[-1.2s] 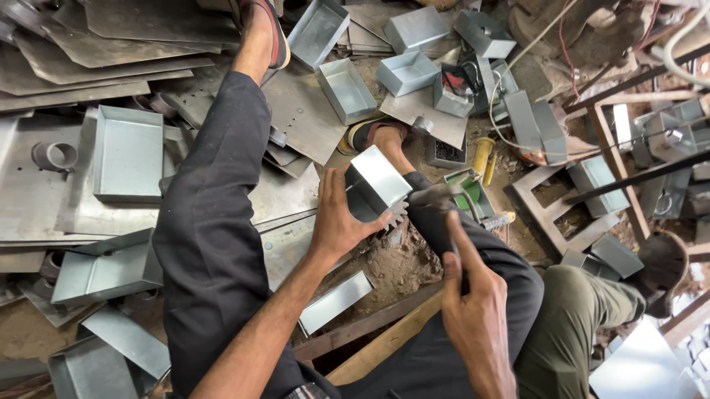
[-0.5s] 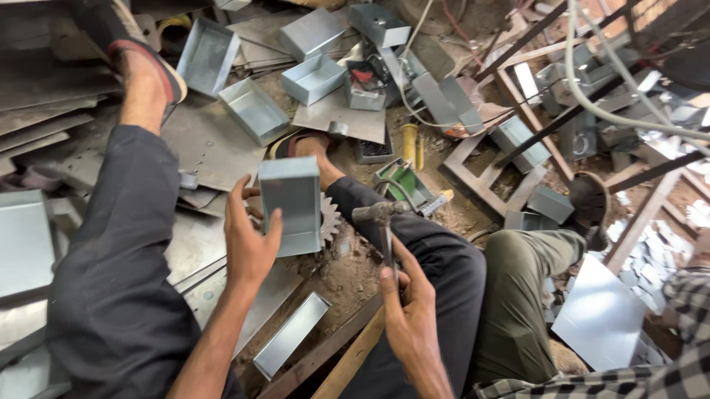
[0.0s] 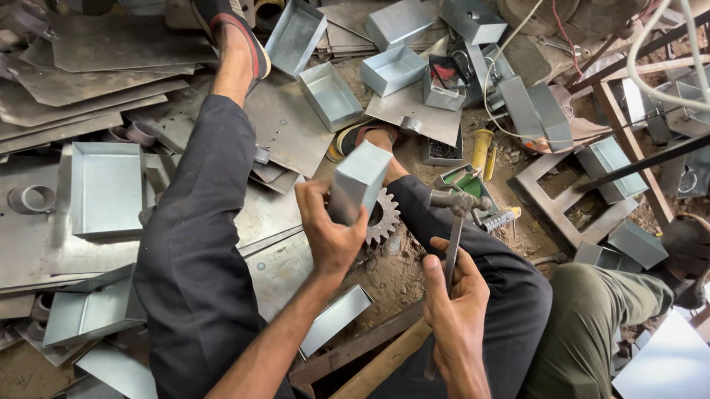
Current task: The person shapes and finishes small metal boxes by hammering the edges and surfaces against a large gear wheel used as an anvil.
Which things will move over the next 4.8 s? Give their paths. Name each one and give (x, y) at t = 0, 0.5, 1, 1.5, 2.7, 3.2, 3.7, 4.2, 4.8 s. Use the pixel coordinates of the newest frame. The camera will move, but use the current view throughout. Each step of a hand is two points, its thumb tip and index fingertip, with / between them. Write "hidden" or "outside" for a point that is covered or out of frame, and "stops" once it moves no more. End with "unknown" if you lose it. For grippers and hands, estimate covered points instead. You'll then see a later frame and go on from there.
small galvanized metal box: (358, 183) (371, 215) (342, 208) (343, 234) (327, 233) (340, 185) (359, 171) (356, 178) (361, 182)
ball-peen hammer with metal handle: (451, 255) (426, 233) (441, 264) (412, 243) (391, 216) (439, 257) (380, 237) (396, 229) (490, 220)
left hand: (361, 204)/(332, 190) (382, 249)/(344, 193) (362, 205)/(323, 159) (353, 236)/(313, 207) (348, 239)/(294, 210) (356, 224)/(316, 166) (364, 221)/(327, 155) (370, 225)/(330, 157) (369, 224)/(329, 162)
right hand: (429, 258)/(432, 243) (387, 233)/(411, 214) (426, 261)/(425, 251) (414, 255)/(419, 221) (383, 219)/(382, 190) (429, 268)/(436, 231) (379, 249)/(369, 214) (400, 245)/(396, 208) (480, 238)/(507, 201)

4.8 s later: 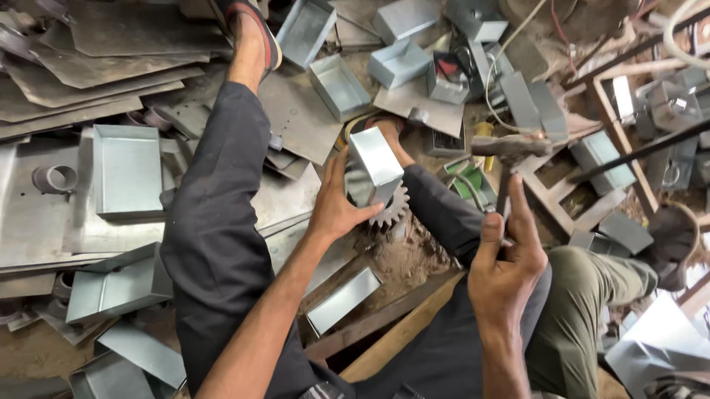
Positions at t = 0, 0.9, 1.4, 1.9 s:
small galvanized metal box: (373, 166) (372, 185) (361, 206) (364, 192)
ball-peen hammer with metal handle: (503, 199) (431, 241) (450, 241) (556, 197)
left hand: (379, 207)/(342, 145) (371, 217)/(371, 165) (372, 206)/(376, 178) (363, 183)/(365, 176)
right hand: (492, 216)/(518, 182) (430, 227)/(437, 205) (441, 253)/(460, 224) (516, 215)/(553, 191)

